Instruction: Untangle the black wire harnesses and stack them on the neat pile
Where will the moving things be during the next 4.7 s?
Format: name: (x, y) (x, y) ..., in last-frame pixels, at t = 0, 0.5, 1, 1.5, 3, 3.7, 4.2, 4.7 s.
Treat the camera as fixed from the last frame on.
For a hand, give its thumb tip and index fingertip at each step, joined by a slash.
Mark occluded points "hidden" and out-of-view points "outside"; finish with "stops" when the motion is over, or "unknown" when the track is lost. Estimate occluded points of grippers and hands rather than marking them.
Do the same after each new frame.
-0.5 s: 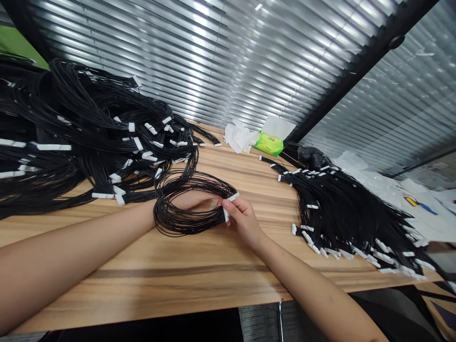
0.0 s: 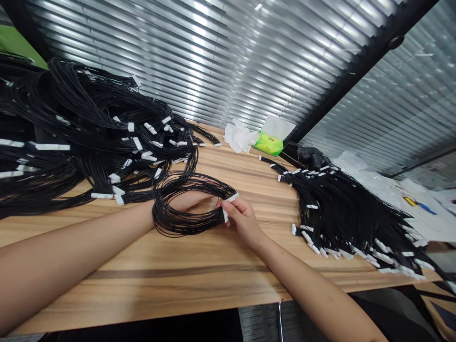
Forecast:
black wire harness with white connectors: (194, 205) (226, 176) (231, 172) (228, 175) (223, 178) (230, 171) (229, 169) (225, 167)
right hand: (224, 202)/(218, 210) (249, 183)/(241, 186) (251, 183)/(244, 186) (244, 184)/(237, 192) (236, 185)/(234, 197) (249, 179)/(250, 186) (244, 182)/(243, 189) (239, 184)/(238, 194)

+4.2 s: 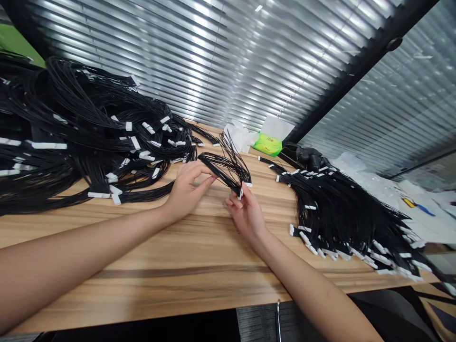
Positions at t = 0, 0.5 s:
left hand: (214, 178)/(215, 179) (205, 170)/(200, 153)

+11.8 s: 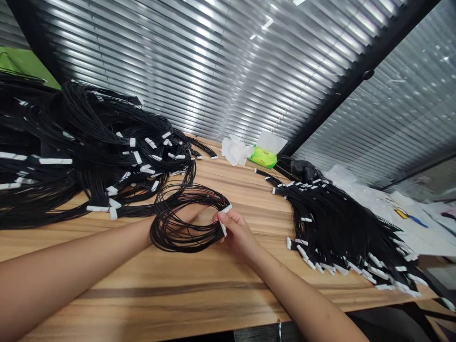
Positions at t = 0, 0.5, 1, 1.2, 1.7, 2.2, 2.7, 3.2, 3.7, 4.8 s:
black wire harness with white connectors: (190, 219) (189, 220) (190, 218) (199, 211) (215, 195) (232, 187) (225, 188) stops
right hand: (220, 212)/(214, 223) (220, 214)/(213, 226) (220, 213)/(215, 223) (226, 208)/(220, 218) (237, 201)/(229, 209) (249, 193)/(241, 198) (239, 196)/(232, 201) (239, 196)/(232, 203) (237, 197)/(230, 203) (236, 197)/(234, 209)

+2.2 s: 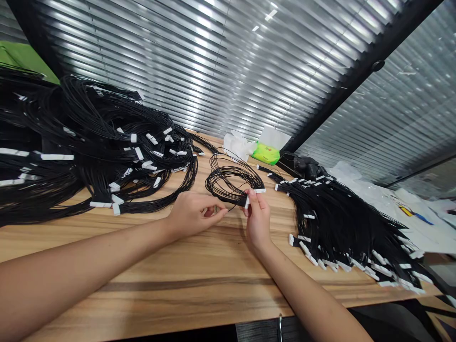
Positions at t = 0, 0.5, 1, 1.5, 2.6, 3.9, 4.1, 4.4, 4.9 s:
black wire harness with white connectors: (234, 183) (227, 185) stops
left hand: (225, 210)/(222, 211) (223, 204)/(230, 201) (223, 205)/(231, 201) (222, 199)/(226, 199) (224, 199)/(221, 199) (222, 201)/(225, 199) (222, 200)/(224, 199) (226, 207)/(223, 205) (229, 220)/(223, 220)
right hand: (251, 189)/(243, 194) (241, 193)/(234, 197) (241, 192)/(234, 199) (240, 193)/(232, 199) (238, 194)/(236, 205) (237, 192)/(234, 202) (237, 192)/(235, 204) (235, 193)/(235, 208) (244, 189)/(242, 192)

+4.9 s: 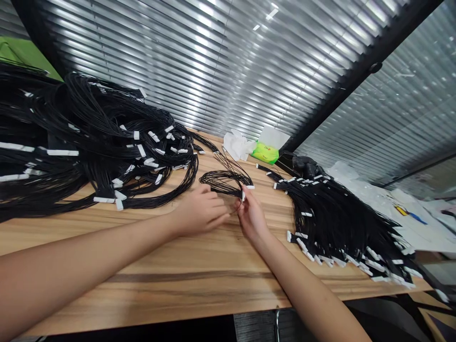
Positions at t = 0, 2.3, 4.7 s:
black wire harness with white connectors: (227, 180) (204, 201) (208, 209)
left hand: (229, 216)/(223, 216) (213, 183)/(216, 179) (217, 179)/(225, 183)
right hand: (244, 186)/(241, 189) (231, 196)/(232, 206) (230, 193)/(232, 207)

